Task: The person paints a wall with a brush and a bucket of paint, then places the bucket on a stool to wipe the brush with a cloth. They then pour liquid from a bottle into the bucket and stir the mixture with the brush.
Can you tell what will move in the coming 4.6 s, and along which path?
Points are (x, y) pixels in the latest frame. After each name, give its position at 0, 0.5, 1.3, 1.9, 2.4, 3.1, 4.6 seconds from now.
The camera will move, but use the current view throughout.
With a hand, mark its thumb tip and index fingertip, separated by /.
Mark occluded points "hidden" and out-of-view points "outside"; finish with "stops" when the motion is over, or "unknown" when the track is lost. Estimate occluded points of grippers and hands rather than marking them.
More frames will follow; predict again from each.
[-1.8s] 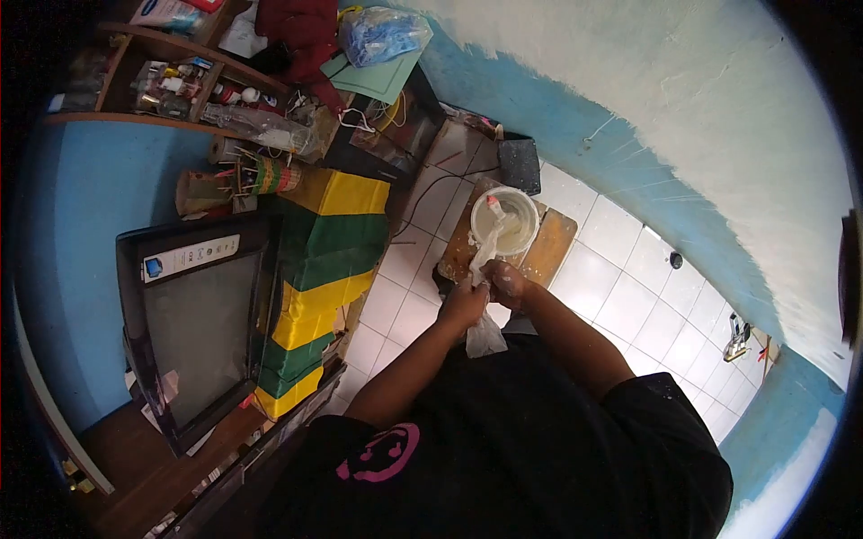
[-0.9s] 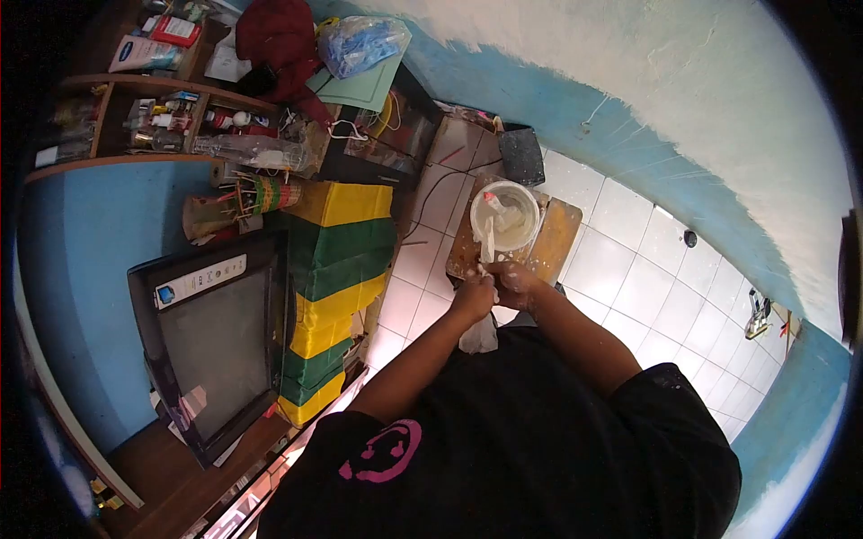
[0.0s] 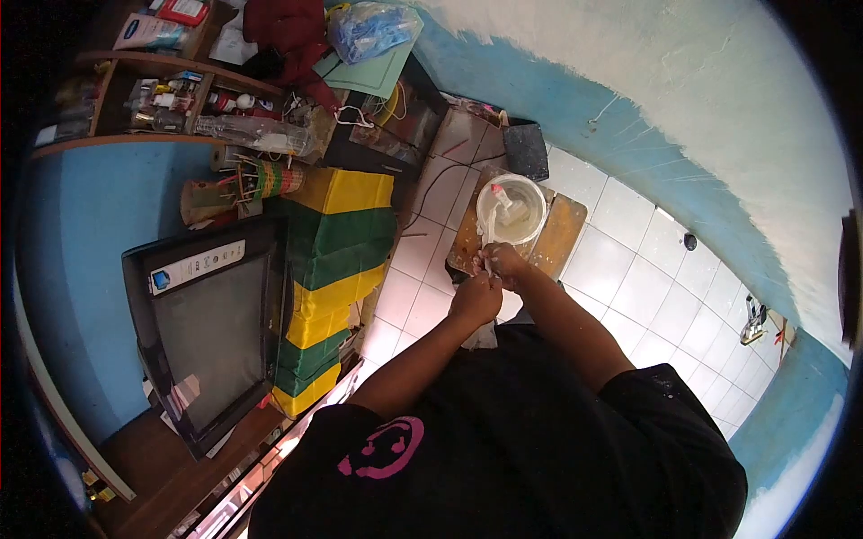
translucent white plastic bag: (487, 274) (488, 271) (504, 267) (505, 261) (510, 254) (514, 254) (538, 251)
left hand: (494, 277)/(487, 285) (497, 278)/(491, 285) (503, 279)/(499, 288) (505, 276)/(504, 289) (509, 277)/(509, 288) (519, 279)/(516, 289) (540, 278)/(536, 284)
right hand: (481, 251)/(479, 254) (479, 245)/(480, 252) (490, 241)/(491, 246) (490, 236)/(494, 241) (495, 229)/(497, 236) (496, 229)/(500, 233) (525, 241)/(524, 236)

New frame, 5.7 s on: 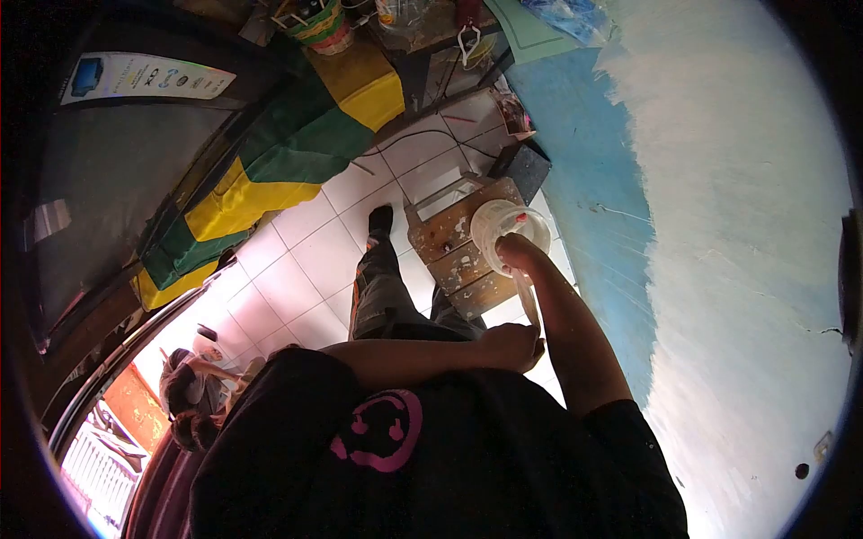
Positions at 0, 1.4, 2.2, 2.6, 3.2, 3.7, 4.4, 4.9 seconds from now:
translucent white plastic bag: (526, 298) (525, 299) (522, 300) (522, 300) (520, 303) (517, 302) (508, 288) (458, 245)
left hand: (543, 348)/(525, 342) (541, 346)/(525, 342) (541, 345)/(522, 344) (539, 349)/(521, 348) (537, 353)/(519, 350) (533, 356)/(518, 353) (523, 345)/(506, 330) (458, 320)/(448, 300)
right hand: (507, 269)/(508, 257) (505, 268)/(505, 254) (507, 263)/(502, 245) (505, 262)/(506, 250) (506, 261)/(504, 249) (498, 258)/(500, 248) (506, 252)/(504, 233) (523, 258)/(514, 256)

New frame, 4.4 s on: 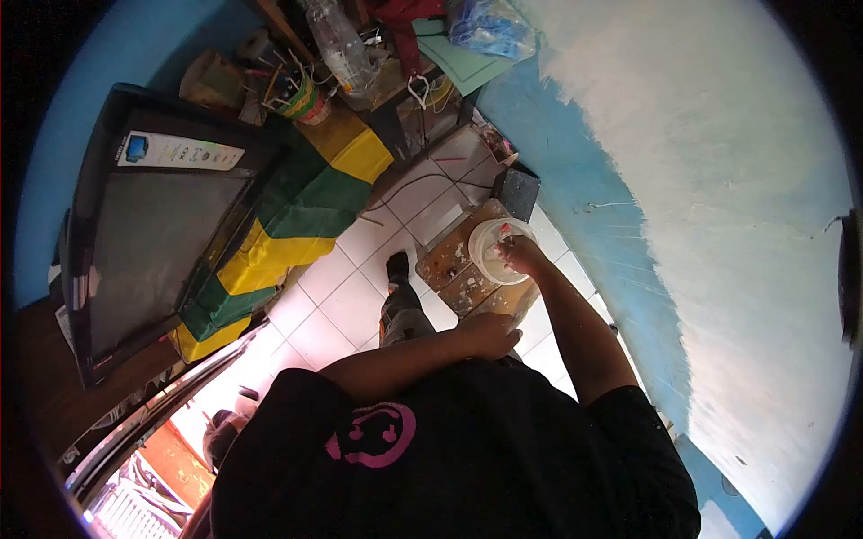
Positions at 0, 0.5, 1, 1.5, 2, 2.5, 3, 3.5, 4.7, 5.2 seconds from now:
translucent white plastic bag: (520, 303) (464, 269) (440, 244) (447, 246) (421, 210) stops
clear plastic bottle: (340, 46) (340, 46) (340, 46) (340, 46) (340, 46) (343, 29) (443, 84) (472, 265) (443, 276) (443, 275)
left hand: (519, 335)/(505, 327) (455, 322)/(446, 309) (426, 272)/(419, 265) (418, 252)/(409, 244) (383, 179)/(377, 167) (368, 82)/(336, 59) (430, 141)/(415, 92) (440, 300)/(447, 262) (412, 303)/(414, 269) (412, 301)/(413, 270)
right hand: (501, 264)/(497, 247) (509, 261)/(503, 262) (505, 273)/(496, 266) (473, 267)/(468, 266) (404, 147)/(419, 133) (307, 64)/(349, 19) (423, 111)/(453, 86) (459, 278)/(481, 267) (441, 285)/(443, 281) (441, 284)/(440, 285)

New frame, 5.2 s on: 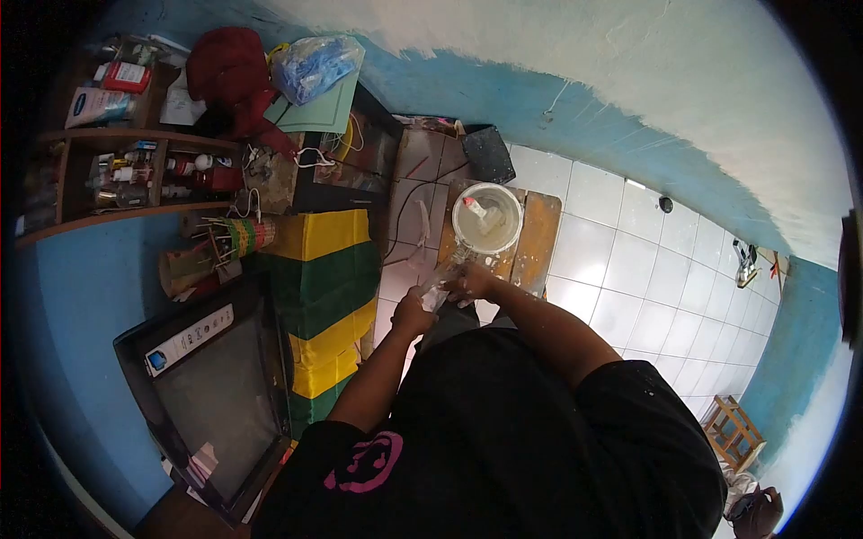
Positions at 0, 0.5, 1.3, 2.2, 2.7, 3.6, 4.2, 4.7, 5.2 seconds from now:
right hand: (444, 290)/(449, 289) (443, 290)/(446, 288) (446, 290)/(441, 285) (453, 306)/(438, 290) (454, 303)/(440, 291) (450, 298)/(437, 288) (451, 298)/(439, 292) (450, 294)/(438, 289) (452, 302)/(436, 289)

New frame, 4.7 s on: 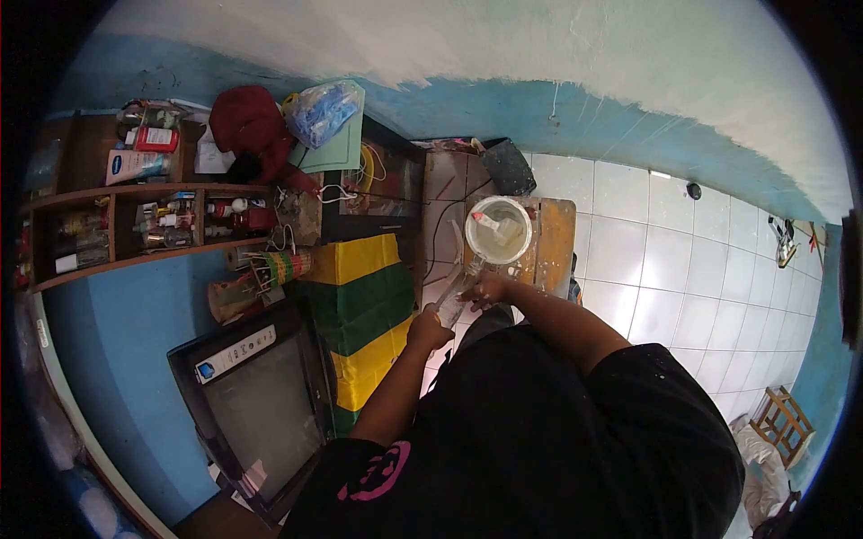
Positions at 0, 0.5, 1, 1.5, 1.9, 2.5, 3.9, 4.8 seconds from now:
clear plastic bottle: (457, 294) (457, 294) (458, 288) (405, 271) (289, 242) (251, 219) (265, 229) (265, 229)
left hand: (451, 336)/(436, 311) (450, 336)/(435, 310) (459, 331)/(441, 307) (428, 295)/(394, 271) (320, 250)/(307, 241) (286, 228)/(273, 225) (482, 251)/(478, 239) (476, 215)/(491, 216)
right hand: (469, 305)/(459, 301) (473, 313)/(458, 301) (458, 297)/(464, 295) (397, 297)/(410, 249) (279, 279)/(269, 234) (249, 252)/(239, 215) (519, 234)/(532, 215) (556, 234)/(568, 234)

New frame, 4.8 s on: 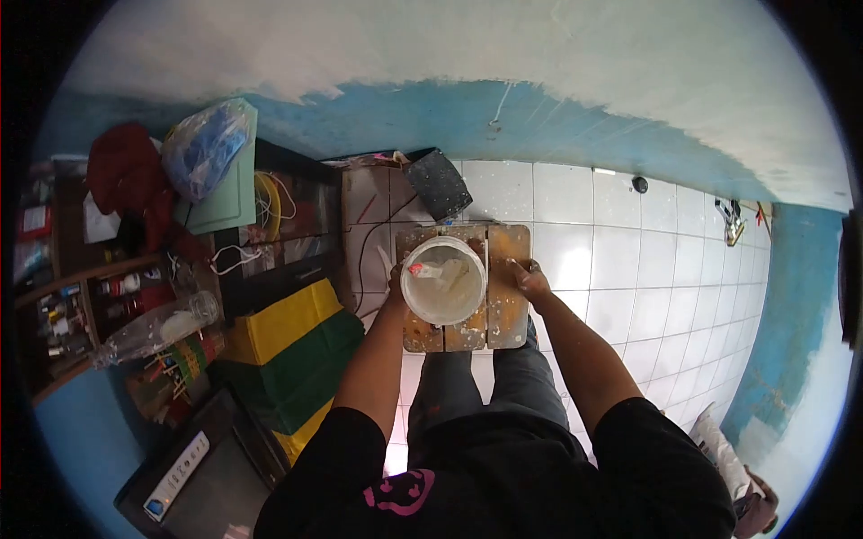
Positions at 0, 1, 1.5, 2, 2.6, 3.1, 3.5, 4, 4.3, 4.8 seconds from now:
white paint bucket: (444, 280) (480, 301) (605, 293) (687, 273) (693, 264) (698, 268) (715, 270) (724, 286) (738, 304) (793, 307)
paint-spattered wooden stool: (483, 292) (509, 310) (605, 309) (673, 297) (683, 281) (688, 287) (700, 292) (696, 303) stops
left hand: (411, 257)/(429, 255) (446, 277)/(458, 278) (581, 275)/(588, 275) (668, 251)/(667, 256) (685, 254)/(679, 256) (691, 252)/(687, 257) (712, 268)/(690, 264) (726, 292)/(716, 278) (728, 308)/(710, 288) (786, 319)/(772, 290)
right hand: (509, 267)/(520, 262) (550, 296)/(571, 290) (650, 294)/(657, 288) (709, 276)/(710, 275) (704, 257)/(707, 256) (706, 266)/(709, 268) (714, 278)/(718, 273) (731, 298)/(731, 286) (757, 320)/(758, 305) (810, 326)/(807, 313)

